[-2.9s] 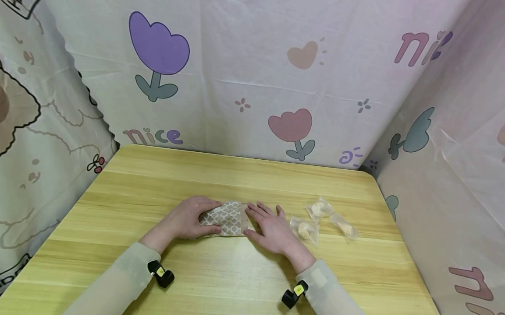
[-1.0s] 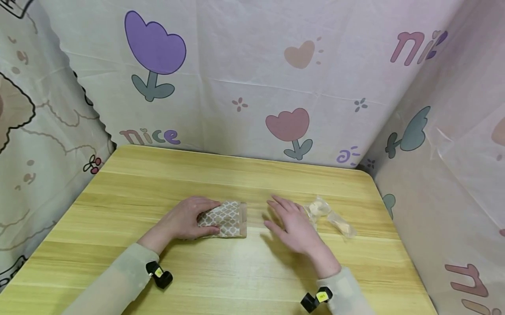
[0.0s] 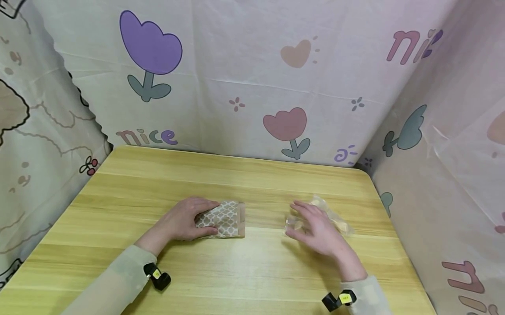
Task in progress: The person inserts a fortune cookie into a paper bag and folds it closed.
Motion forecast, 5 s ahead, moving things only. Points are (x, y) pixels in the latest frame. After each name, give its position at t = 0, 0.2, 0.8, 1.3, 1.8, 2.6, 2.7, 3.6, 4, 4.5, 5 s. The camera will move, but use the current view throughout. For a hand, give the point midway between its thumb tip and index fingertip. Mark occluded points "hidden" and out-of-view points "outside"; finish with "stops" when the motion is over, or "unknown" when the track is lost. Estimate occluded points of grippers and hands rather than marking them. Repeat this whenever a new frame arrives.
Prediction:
wrapped fortune cookie: (299, 227) (299, 227) (299, 227) (301, 228) (300, 227) (299, 223) (299, 222) (294, 212) (289, 211) (283, 210) (276, 210)
right hand: (285, 219) (288, 221) (291, 227) (293, 230) (295, 227) (294, 226) (294, 225) (290, 215) unknown

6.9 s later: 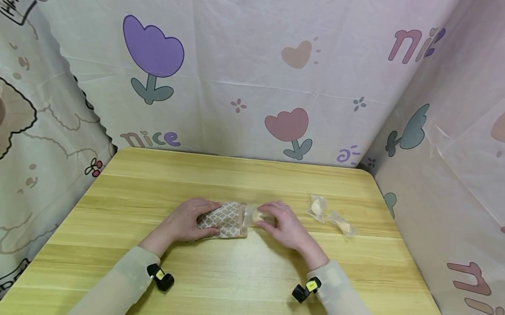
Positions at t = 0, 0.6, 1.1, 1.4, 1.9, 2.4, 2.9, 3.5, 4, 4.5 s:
wrapped fortune cookie: (258, 216) (253, 217) (252, 216) (250, 217) (246, 217) (247, 217) (245, 217) stops
right hand: (252, 219) (247, 219) (247, 219) (242, 220) (238, 220) (250, 222) (244, 223) (249, 215) (244, 216) (241, 215)

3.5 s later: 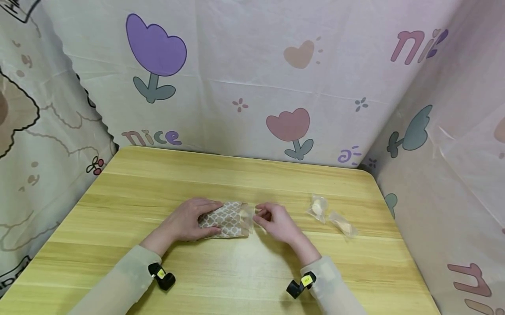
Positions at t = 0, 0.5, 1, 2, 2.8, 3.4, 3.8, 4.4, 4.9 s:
right hand: (250, 214) (245, 216) (242, 215) (236, 216) (234, 218) (234, 220) (238, 220) (270, 209) (304, 207)

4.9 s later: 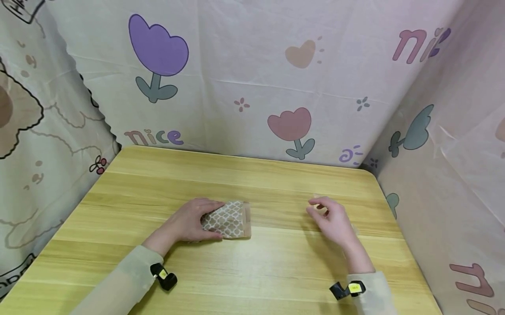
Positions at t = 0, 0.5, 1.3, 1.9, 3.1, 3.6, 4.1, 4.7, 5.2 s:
wrapped fortune cookie: (345, 225) (345, 225) (345, 225) (346, 225) (343, 223) (334, 217) (316, 213) (293, 212) (276, 212)
right hand: (305, 207) (325, 211) (336, 220) (338, 224) (337, 224) (328, 220) (309, 216) (285, 215) (267, 215)

